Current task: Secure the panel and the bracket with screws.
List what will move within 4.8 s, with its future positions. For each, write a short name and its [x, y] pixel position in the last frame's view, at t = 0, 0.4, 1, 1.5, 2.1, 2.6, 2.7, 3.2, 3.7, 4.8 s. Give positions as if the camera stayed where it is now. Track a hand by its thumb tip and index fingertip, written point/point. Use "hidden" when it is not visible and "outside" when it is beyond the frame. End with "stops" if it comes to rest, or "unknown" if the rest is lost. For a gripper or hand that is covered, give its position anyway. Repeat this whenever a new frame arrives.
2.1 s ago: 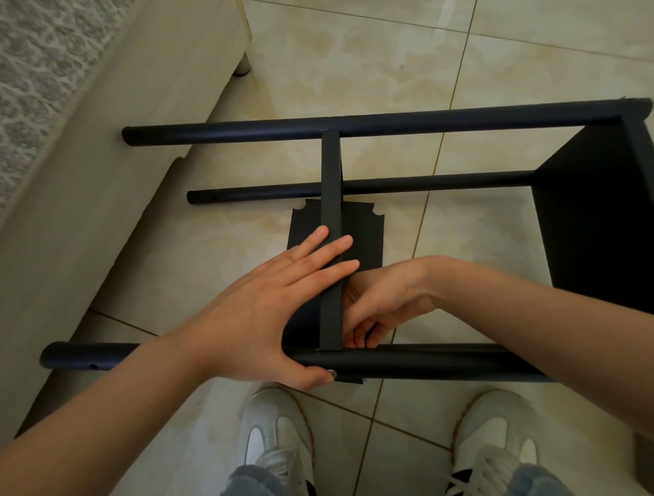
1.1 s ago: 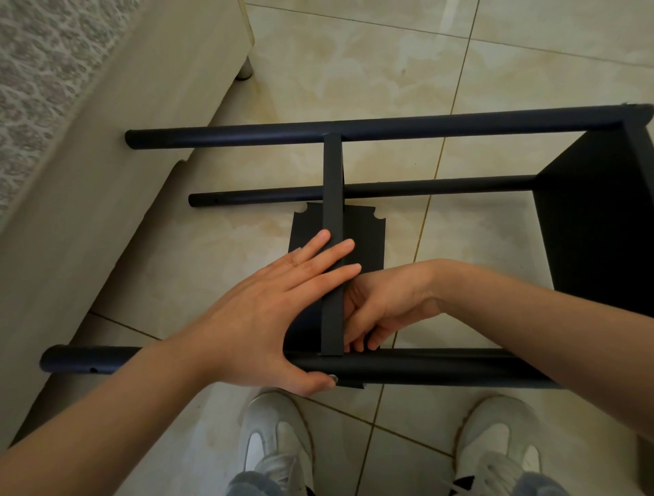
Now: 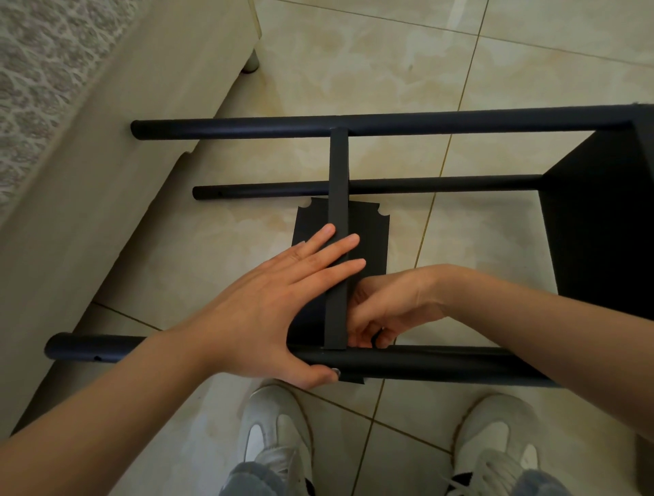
black shelf rack with four tube legs: [338, 239] [337, 239] [337, 239] [337, 240] [337, 239] [337, 239] [337, 239] [337, 239] [337, 238] [346, 263]
left hand: [342, 370]/[364, 254] [343, 371]/[365, 255] [343, 370]/[365, 254] [343, 370]/[365, 254] [343, 370]/[365, 253] [343, 371]/[365, 255] [342, 371]/[364, 255] [343, 371]/[365, 254] [343, 369]/[365, 253] [321, 371]/[333, 331]
right hand: [335, 335]/[335, 349] [337, 337]/[335, 350] [340, 339]/[333, 345] [341, 338]/[330, 344] [335, 338]/[324, 348] [339, 338]/[334, 342] [338, 338]/[332, 344] [337, 338]/[337, 346] [337, 340]/[339, 344] [384, 366]/[352, 341]

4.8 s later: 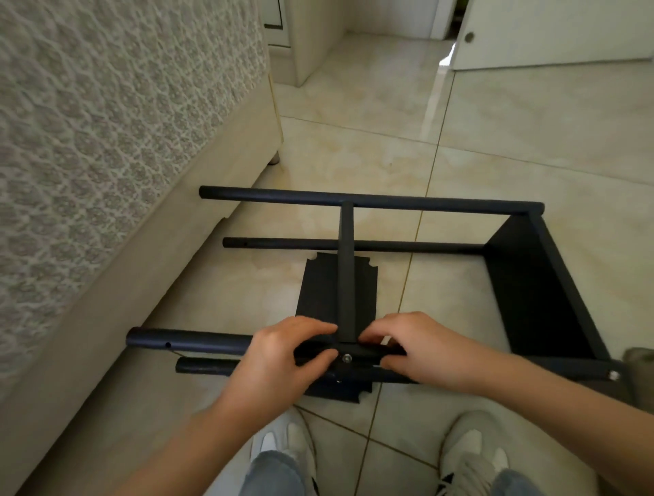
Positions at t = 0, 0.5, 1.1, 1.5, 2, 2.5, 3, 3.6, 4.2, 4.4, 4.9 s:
black shelf rack with four tube legs: [346, 281] [346, 283] [359, 270] [418, 196] [640, 180] hidden outside outside outside outside outside
left hand: [330, 353]/[338, 324] [287, 344]/[289, 345] [295, 307]/[287, 300] [377, 154]/[351, 126] outside unknown
right hand: [375, 359]/[351, 341] [379, 353]/[357, 336] [402, 333]/[377, 321] [470, 278]/[446, 251] [609, 334]/[585, 307] outside outside outside outside outside outside

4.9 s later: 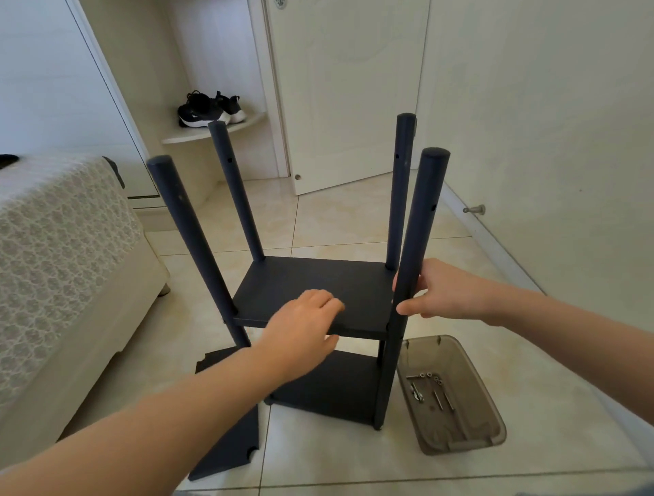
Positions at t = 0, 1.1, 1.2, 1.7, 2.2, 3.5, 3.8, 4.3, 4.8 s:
black shelf rack with four tube legs: [315, 295] [312, 290] [310, 288] [306, 284] [311, 286] [308, 289] stops
long silver screw: [437, 400] [437, 400] [437, 400] [437, 400] [437, 400] hidden hidden [401, 344] [395, 346]
left hand: [341, 327]/[347, 296] [391, 349]/[382, 296] [392, 347]/[380, 295] [386, 336]/[374, 300] [387, 335]/[373, 303] [386, 337]/[373, 307] [387, 338]/[373, 304] [379, 338]/[370, 303] [353, 336]/[344, 337]
right hand: [390, 307]/[392, 283] [376, 302]/[379, 279] [373, 299]/[373, 271] [398, 316]/[396, 300] [424, 379]/[426, 374] [431, 393]/[430, 396] [403, 359]/[407, 355] [400, 350]/[408, 346] [393, 362]/[404, 357]

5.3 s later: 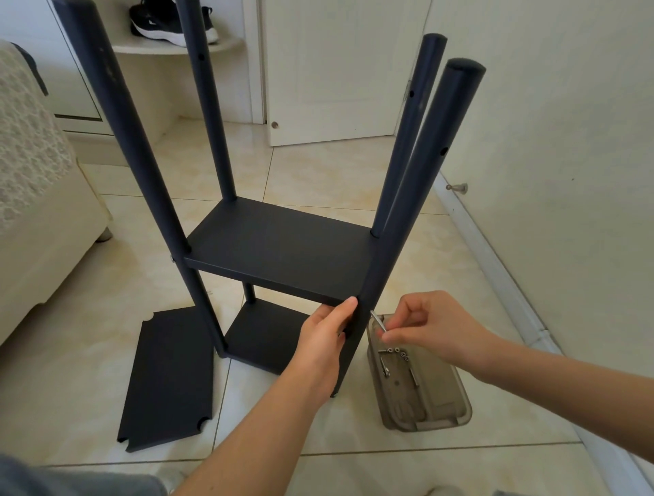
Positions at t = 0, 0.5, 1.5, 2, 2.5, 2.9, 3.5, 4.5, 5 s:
right hand: [376, 337]/[388, 334] [372, 327]/[380, 327] [373, 319]/[381, 322] [367, 330]/[377, 317] [366, 325]/[372, 289] [362, 318]/[363, 291] [364, 318]/[371, 297] [364, 318]/[373, 300] [360, 320]/[366, 300]

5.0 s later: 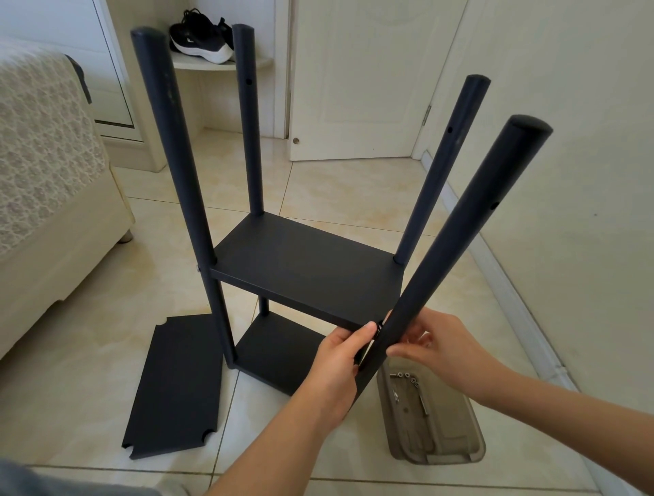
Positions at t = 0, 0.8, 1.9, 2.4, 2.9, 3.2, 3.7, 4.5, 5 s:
black shelf rack with four tube legs: [309, 270] [309, 271] [307, 270] [308, 266] [307, 266] [308, 266] [307, 264] [328, 267] [337, 268]
left hand: [373, 322]/[384, 328] [374, 327]/[379, 337] [373, 326]/[375, 334] [391, 352]/[376, 323] [395, 342]/[382, 317] [395, 343]/[382, 315] [392, 335]/[374, 303] [392, 327]/[373, 301] [397, 321]/[375, 300]
right hand: [380, 345]/[389, 326] [383, 347]/[388, 326] [378, 336]/[387, 306] [381, 334]/[382, 299] [397, 309]/[391, 311] [384, 308]/[379, 310] [404, 314]/[392, 318] [423, 394]/[419, 393] [408, 387]/[400, 378]

